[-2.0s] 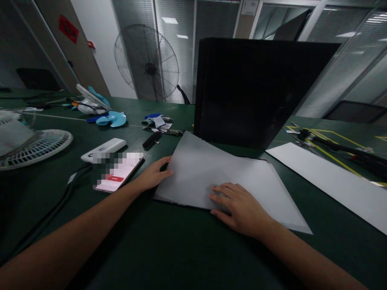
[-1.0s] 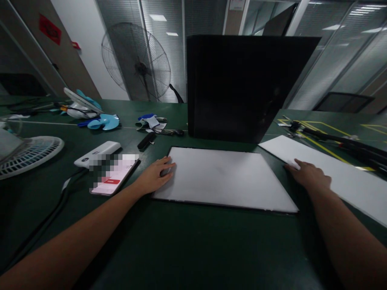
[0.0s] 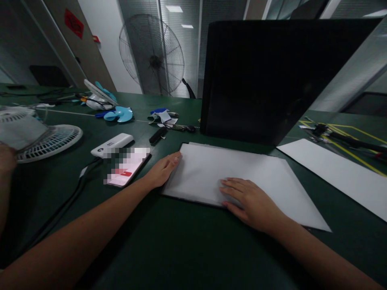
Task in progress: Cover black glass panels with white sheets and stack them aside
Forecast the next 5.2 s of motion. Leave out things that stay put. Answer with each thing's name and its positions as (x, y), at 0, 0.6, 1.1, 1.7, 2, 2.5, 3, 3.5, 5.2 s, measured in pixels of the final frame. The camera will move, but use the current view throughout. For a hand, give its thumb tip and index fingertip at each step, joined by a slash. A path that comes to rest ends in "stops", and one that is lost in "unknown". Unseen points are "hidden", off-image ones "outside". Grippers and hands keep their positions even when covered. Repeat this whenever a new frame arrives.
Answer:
opaque white sheet: (342, 171) (342, 171) (378, 192) (272, 182) (249, 179) (240, 178) (239, 178) (239, 177) outside
left hand: (179, 160)/(182, 156) (181, 171)/(187, 160) (185, 172)/(188, 162) (181, 161)/(183, 156) (184, 171)/(183, 155) (179, 174)/(187, 161) (183, 174)/(187, 161) (177, 169)/(186, 159) (186, 167)/(184, 152)
right hand: (226, 204)/(219, 190) (279, 169)/(279, 157) (321, 176)/(319, 176) (232, 195)/(229, 191) (226, 207)/(215, 200) (228, 214)/(215, 203) (229, 219)/(217, 197) (234, 213)/(227, 208) outside

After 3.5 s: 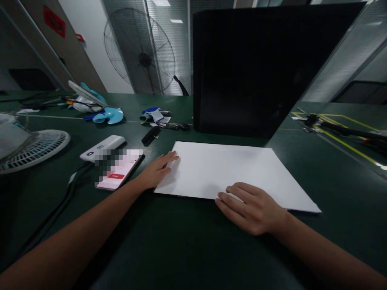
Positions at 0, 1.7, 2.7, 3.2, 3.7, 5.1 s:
black glass panel: hidden (374, 204) (335, 224) (344, 177) (337, 166) (205, 176)
opaque white sheet: (230, 172) (380, 185) (321, 143) stops
left hand: (170, 168)/(179, 158) (179, 166)/(177, 150) (176, 166)/(178, 153) (175, 167)/(177, 152) (175, 166)/(176, 152) (181, 170)/(181, 157)
right hand: (227, 208)/(220, 203) outside outside outside/(373, 169) (383, 179)/(364, 165) (231, 187)/(227, 180)

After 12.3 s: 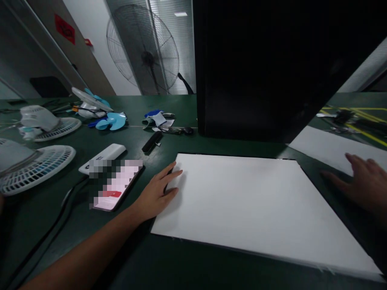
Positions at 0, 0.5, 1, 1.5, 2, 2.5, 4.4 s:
translucent white sheet: (339, 153) (368, 179) (252, 200) (254, 199) (252, 200) (251, 201) hidden
right hand: (326, 171)/(340, 153) (339, 187)/(348, 202) (235, 246)/(226, 223) (238, 251)/(227, 225) (239, 258)/(225, 223) (247, 267)/(239, 255) outside

